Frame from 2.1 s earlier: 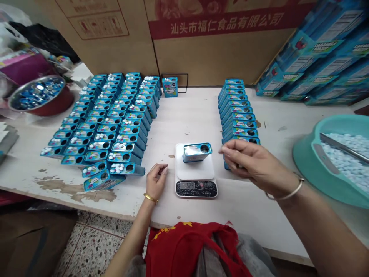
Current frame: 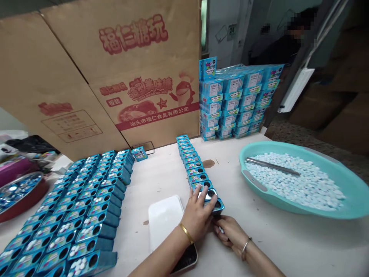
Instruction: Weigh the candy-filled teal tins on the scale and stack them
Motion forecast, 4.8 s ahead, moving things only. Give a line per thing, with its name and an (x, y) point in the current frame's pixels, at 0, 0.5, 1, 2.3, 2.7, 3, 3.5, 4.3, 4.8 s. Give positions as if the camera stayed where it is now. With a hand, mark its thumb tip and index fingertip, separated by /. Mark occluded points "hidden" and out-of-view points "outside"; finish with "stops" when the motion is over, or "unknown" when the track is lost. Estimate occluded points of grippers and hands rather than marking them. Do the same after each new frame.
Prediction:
teal candy tin: (140, 154) (140, 154) (142, 158) (167, 220) (167, 220) (165, 218) (165, 226) (166, 218) (169, 219)
handful of white candies: (222, 231) hidden hidden (214, 262) (184, 226) (180, 240) (185, 239) (195, 245) outside
left hand: (209, 217)/(217, 197) (159, 161)/(155, 151) (142, 160)/(142, 156) (144, 266)/(144, 255) (149, 248)/(147, 230) (168, 234)/(158, 211) (163, 239)/(171, 235) (169, 228)/(162, 212) outside

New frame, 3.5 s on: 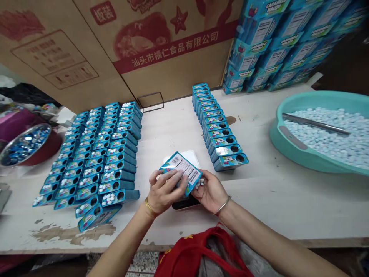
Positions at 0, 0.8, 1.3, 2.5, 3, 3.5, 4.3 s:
handful of white candies: (201, 183) (212, 187) (231, 211) (220, 191) (241, 221) (236, 218) (219, 192)
left hand: (180, 182)/(189, 180) (184, 174)/(176, 161) (232, 219)/(230, 218) (192, 164)/(195, 161) (236, 216)/(233, 212) (229, 212)/(229, 210) (210, 185)/(213, 185)
right hand: (196, 169)/(194, 172) (208, 175)/(206, 177) (223, 198)/(221, 197) (217, 179)/(213, 177) (231, 204)/(228, 199) (227, 204)/(224, 198) (215, 179)/(210, 172)

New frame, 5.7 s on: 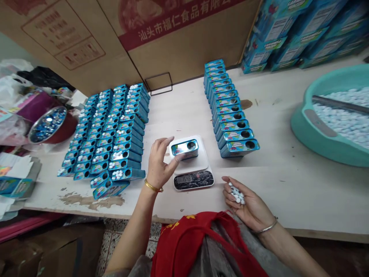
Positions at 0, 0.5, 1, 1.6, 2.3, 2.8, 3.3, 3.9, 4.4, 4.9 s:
teal candy tin: (184, 149) (254, 161) (244, 159) stops
teal candy tin: (126, 175) (126, 175) (122, 183) (183, 157) (185, 151) (185, 151) (185, 151) (187, 145) stops
handful of white candies: (237, 195) (255, 196) (238, 205) (233, 210) (232, 203) (229, 201) (214, 188) (217, 187) (230, 198) (229, 197)
left hand: (181, 155)/(176, 142) (256, 169)/(254, 153) (140, 179)/(129, 172) (187, 157)/(185, 153) (228, 203)/(227, 199) (225, 200)/(224, 199) (193, 148)/(197, 144) (192, 160)/(188, 143) (223, 196)/(224, 188) (219, 194)/(221, 192)
right hand: (227, 182)/(223, 179) (248, 180)/(245, 182) (229, 195)/(224, 192) (223, 195)/(217, 196) (221, 188)/(212, 181) (218, 188)/(218, 184) (208, 176)/(201, 174) (212, 176)/(205, 173) (221, 179)/(214, 177) unknown

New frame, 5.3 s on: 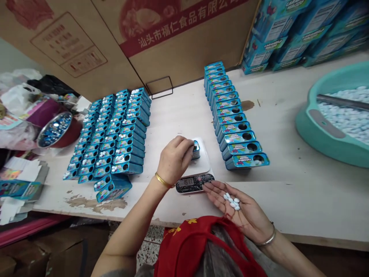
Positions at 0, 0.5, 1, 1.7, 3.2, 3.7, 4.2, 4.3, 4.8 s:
teal candy tin: (194, 150) (194, 150) (194, 150) (194, 150) (189, 76) (192, 82) stops
teal candy tin: (112, 191) (112, 191) (112, 191) (112, 191) (112, 191) (112, 191) (121, 192) (137, 179) (188, 150)
handful of white candies: (232, 201) (240, 200) (236, 198) (230, 197) hidden hidden (234, 202) (231, 199) (227, 198)
left hand: (193, 148)/(195, 145) (171, 166)/(173, 160) (171, 172)/(173, 167) (195, 169)/(195, 170) (191, 78)/(192, 69) (129, 147)/(129, 140) (120, 197)/(122, 194) (135, 186)/(137, 183) (199, 163)/(197, 149)
right hand: (223, 186)/(213, 182) (232, 187)/(227, 184) (234, 190)/(231, 187) (226, 190)/(222, 187) unknown

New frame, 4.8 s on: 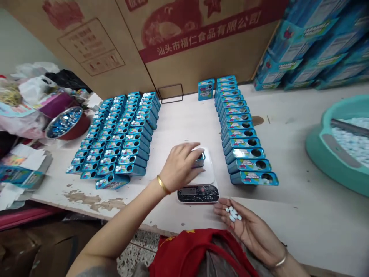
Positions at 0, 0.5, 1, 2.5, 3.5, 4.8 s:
teal candy tin: (197, 158) (194, 159) (194, 159) (192, 164) (204, 97) (204, 97)
handful of white candies: (233, 214) (230, 220) (226, 209) (216, 177) (230, 202) (227, 186)
left hand: (208, 173)/(207, 159) (228, 221)/(225, 216) (217, 201)/(219, 201) (192, 175)/(200, 170) (205, 189)/(200, 170) (210, 163)/(208, 160)
right hand: (228, 202)/(222, 200) (226, 204)/(217, 202) (222, 198)/(216, 194) (213, 167)/(211, 162) (229, 193)/(222, 186) (226, 178)/(220, 173)

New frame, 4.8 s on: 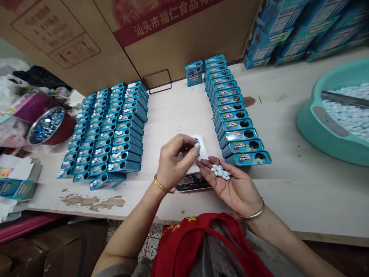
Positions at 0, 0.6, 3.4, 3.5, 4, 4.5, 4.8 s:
teal candy tin: (105, 181) (105, 181) (102, 196) (114, 189) (189, 147) stops
handful of white candies: (220, 172) (237, 190) hidden (233, 202) (234, 199) (234, 203) (233, 205)
left hand: (200, 150)/(199, 148) (166, 142)/(165, 144) (106, 197)/(108, 196) (118, 192)/(119, 191) (199, 157)/(198, 141) (229, 203)/(228, 200) (228, 204)/(225, 202)
right hand: (219, 163)/(213, 159) (232, 181)/(226, 177) unknown

